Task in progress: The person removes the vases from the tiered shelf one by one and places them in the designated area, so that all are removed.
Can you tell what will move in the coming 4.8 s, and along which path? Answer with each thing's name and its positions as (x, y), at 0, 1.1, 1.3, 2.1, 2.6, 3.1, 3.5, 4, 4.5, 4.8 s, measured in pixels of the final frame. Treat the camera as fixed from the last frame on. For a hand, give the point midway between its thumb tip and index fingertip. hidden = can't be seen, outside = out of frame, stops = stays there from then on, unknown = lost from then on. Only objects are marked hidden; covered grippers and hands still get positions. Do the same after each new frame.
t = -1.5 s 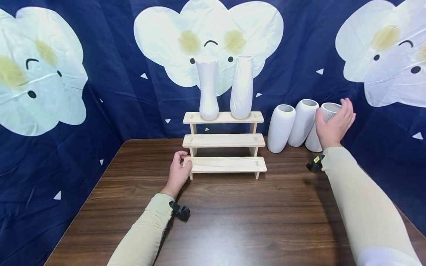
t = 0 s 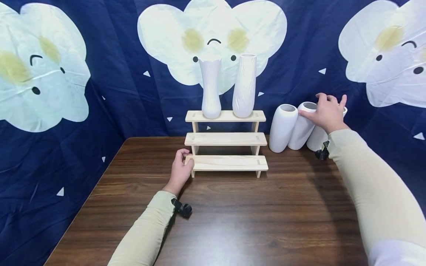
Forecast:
right hand: (305, 102) (324, 96) (333, 100) (334, 102) (333, 98) (302, 90) (276, 87) (253, 86) (243, 90) (240, 92)

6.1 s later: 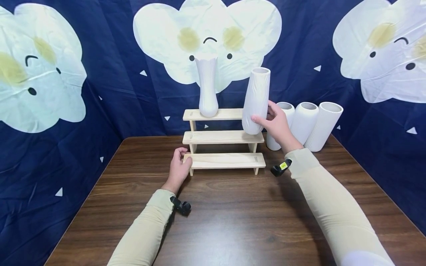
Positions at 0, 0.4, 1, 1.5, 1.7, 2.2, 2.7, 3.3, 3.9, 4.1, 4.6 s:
white tapered textured vase: (256, 101) (266, 113) (282, 121) (287, 129) (290, 132) (297, 138) (303, 142) (311, 142) stops
right hand: (251, 107) (261, 119) (276, 127) (281, 135) (284, 138) (292, 143) (298, 147) (306, 147) (307, 144) (308, 144) (311, 145)

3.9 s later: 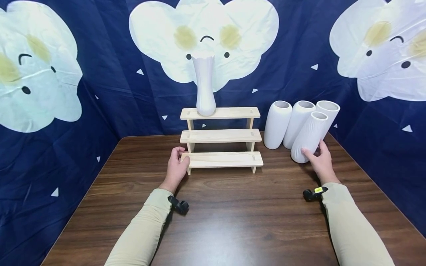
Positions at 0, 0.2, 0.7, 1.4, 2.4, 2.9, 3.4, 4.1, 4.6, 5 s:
right hand: (304, 143) (305, 142) (308, 143) (303, 151) (265, 129) (245, 107) (223, 99) (205, 91) (198, 96) (203, 98)

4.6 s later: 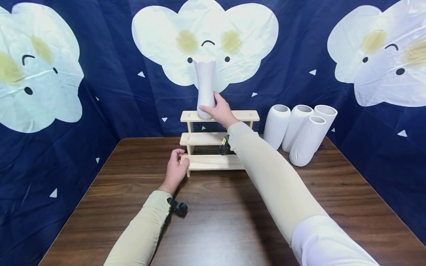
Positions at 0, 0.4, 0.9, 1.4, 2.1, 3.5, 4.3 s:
white vase with scalloped rim: (206, 88) (210, 91) (228, 95) (259, 107) (275, 123) (282, 144) (281, 139)
right hand: (199, 99) (203, 101) (218, 105) (247, 118) (266, 133) (275, 143) (274, 138)

